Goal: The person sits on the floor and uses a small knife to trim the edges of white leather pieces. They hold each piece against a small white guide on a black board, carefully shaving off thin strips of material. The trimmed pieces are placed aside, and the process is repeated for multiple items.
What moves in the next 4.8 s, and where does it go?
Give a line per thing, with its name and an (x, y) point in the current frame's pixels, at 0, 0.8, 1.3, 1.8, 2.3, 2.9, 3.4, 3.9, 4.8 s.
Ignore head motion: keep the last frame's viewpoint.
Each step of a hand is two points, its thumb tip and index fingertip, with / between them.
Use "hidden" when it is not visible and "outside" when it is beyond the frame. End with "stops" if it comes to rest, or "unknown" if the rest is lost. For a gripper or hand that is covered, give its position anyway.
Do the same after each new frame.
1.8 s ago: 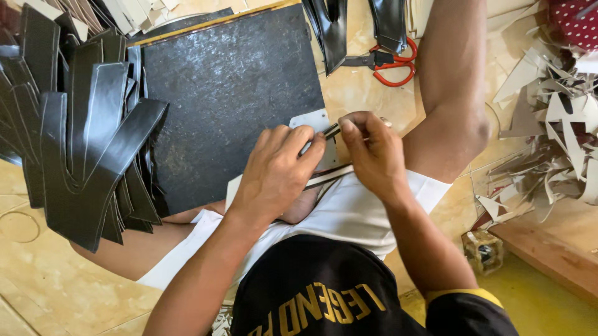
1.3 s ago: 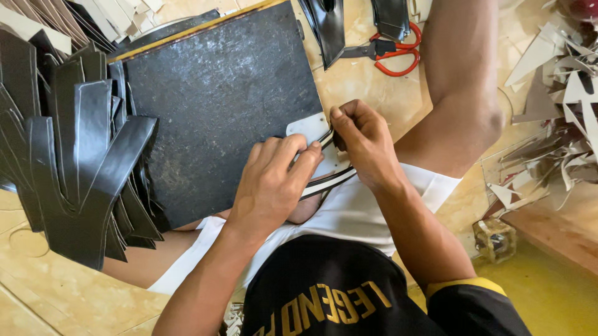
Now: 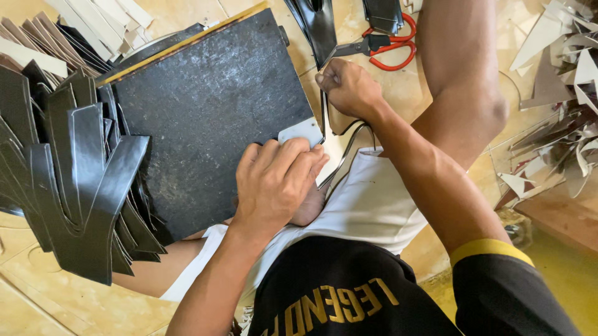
Y-shaped black leather strap with white backing: (335, 149) (425, 237) (340, 154) (317, 17) (313, 26) stops
Y-shaped black leather strap with white backing: (82, 229) (82, 229) (82, 229) (82, 229) (50, 182) (245, 185) (273, 159) (295, 154) (317, 175)
left hand: (326, 158)/(313, 159) (377, 199)/(374, 149) (329, 143)/(317, 117) (180, 163)/(145, 146) (71, 216)/(32, 201) (209, 231)/(177, 203) (230, 228)/(170, 210) (302, 164)/(297, 143) (318, 164)/(312, 158)
right hand: (319, 78)/(329, 79) (482, 75)/(437, 64) (347, 147)/(347, 132) (327, 40)/(343, 18) (365, 102)/(367, 89) (318, 174)/(307, 154) (333, 156)/(336, 138) (325, 154)/(314, 140) (331, 117)/(335, 125)

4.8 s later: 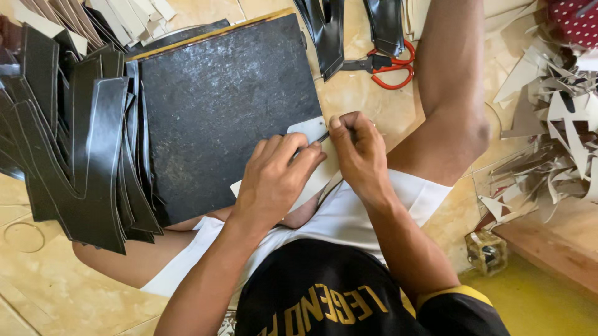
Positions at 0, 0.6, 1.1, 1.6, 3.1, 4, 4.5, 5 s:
Y-shaped black leather strap with white backing: (316, 175) (336, 165) (335, 160) (354, 123) (236, 159) (258, 152) (284, 125) (308, 119)
left hand: (321, 160)/(316, 154) (320, 158)/(315, 153) (325, 158)/(319, 152) (331, 162)/(335, 141) (304, 172)/(311, 152) (317, 167)/(320, 148) (317, 163)/(318, 151) (331, 156)/(334, 149)
right hand: (334, 121)/(336, 130) (332, 113)/(333, 125) (331, 114)/(334, 125) (383, 90)/(381, 100) (332, 154)/(323, 146) (337, 123)/(335, 136) (335, 117)/(334, 132) (337, 104)/(337, 119)

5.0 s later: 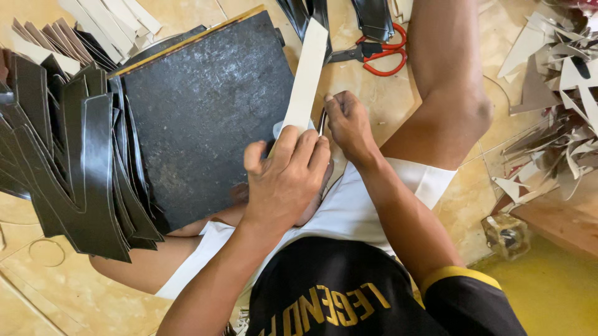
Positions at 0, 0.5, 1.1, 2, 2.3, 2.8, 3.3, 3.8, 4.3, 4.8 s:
Y-shaped black leather strap with white backing: (297, 114) (286, 131) (289, 134) (305, 160) (310, 156) (307, 142) (324, 120) (328, 113) (327, 95) (335, 77)
left hand: (318, 149)/(320, 142) (312, 176)/(307, 160) (295, 174)/(289, 152) (298, 157)/(304, 138) (295, 163)/(292, 150) (294, 172)/(293, 157) (311, 167)/(310, 147) (311, 169)/(306, 153) (316, 161)/(309, 152) (324, 152)/(311, 155)
right hand: (329, 96)/(330, 111) (348, 125)/(360, 112) (322, 162)/(309, 149) (327, 151)/(334, 125) (320, 139)/(321, 120) (327, 157)/(305, 148) (328, 138)/(323, 135) (325, 119)/(323, 121) (323, 97)/(320, 100) (332, 74)/(330, 74)

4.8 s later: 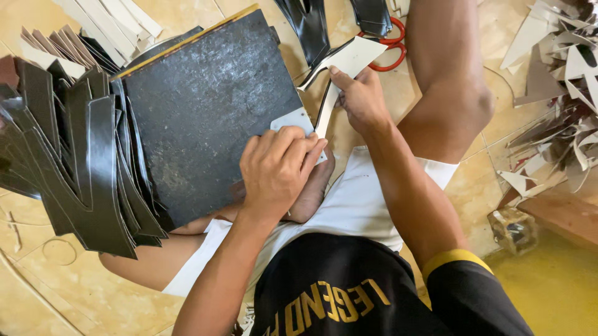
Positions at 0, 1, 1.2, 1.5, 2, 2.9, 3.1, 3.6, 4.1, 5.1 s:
Y-shaped black leather strap with white backing: (336, 70) (179, 200) (162, 208) (166, 201) (177, 187) (290, 161) (294, 154) (302, 146) (313, 122) (363, 157)
left hand: (324, 144)/(311, 148) (240, 164)/(232, 145) (291, 154)/(286, 133) (292, 154)/(293, 131) (289, 158)/(295, 146) (306, 148)/(297, 141) (307, 147)/(296, 143) (311, 143)/(297, 144) (313, 138)/(299, 139) (368, 171)/(344, 129)
right hand: (334, 69)/(332, 69) (308, 135)/(305, 127) (310, 135)/(304, 126) (316, 134)/(306, 127) (341, 134)/(314, 125) (321, 91)/(324, 103) (318, 85)/(323, 96) (310, 79)/(322, 86) (314, 65)/(324, 65) (540, 65)/(542, 57)

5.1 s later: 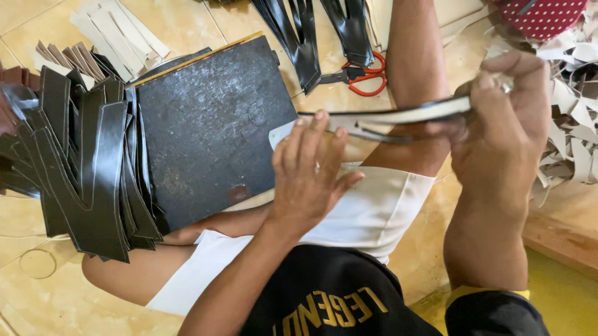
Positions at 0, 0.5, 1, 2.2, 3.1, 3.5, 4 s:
Y-shaped black leather strap with white backing: (360, 124) (386, 148) (361, 19) (364, 46) stops
Y-shaped black leather strap with white backing: (93, 213) (93, 213) (93, 213) (93, 213) (93, 213) (149, 186) (78, 212)
left hand: (358, 174)/(338, 132) (347, 170)/(347, 135) (256, 171)/(248, 154) (255, 179)/(242, 152) (249, 212)/(215, 160) (191, 198)/(142, 192) (129, 225)/(111, 223)
right hand: (483, 81)/(484, 76) (358, 171)/(359, 145) (346, 65)/(375, 36) (365, 129)/(374, 113) outside outside outside

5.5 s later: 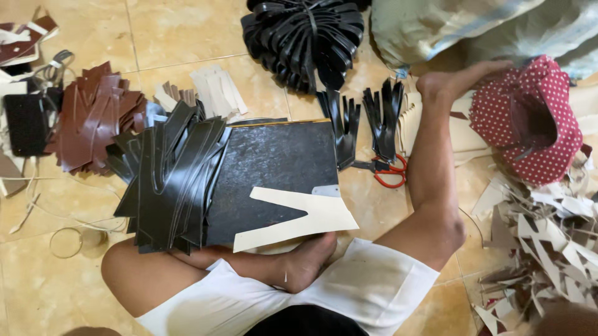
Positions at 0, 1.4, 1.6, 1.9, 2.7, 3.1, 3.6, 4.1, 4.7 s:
Y-shaped black leather strap with white backing: (308, 213) (308, 213) (326, 222) (318, 214) (324, 206) (329, 208) (346, 207) (349, 206) (369, 191)
left hand: (284, 243)/(269, 236) (281, 280)/(282, 259) (319, 213)/(323, 190) (320, 211)/(320, 187) (319, 203)/(321, 198) (332, 199)/(327, 194) (334, 200)/(332, 193) (337, 202)/(335, 194) (340, 205)/(344, 191)
right hand: (514, 66)/(506, 65) (495, 102)/(482, 80) (410, 143)/(414, 127) (338, 202)/(335, 188) (350, 196)/(349, 185) (341, 185)/(339, 194) (342, 186)/(340, 197) (342, 191)/(341, 201) (379, 180)/(376, 189)

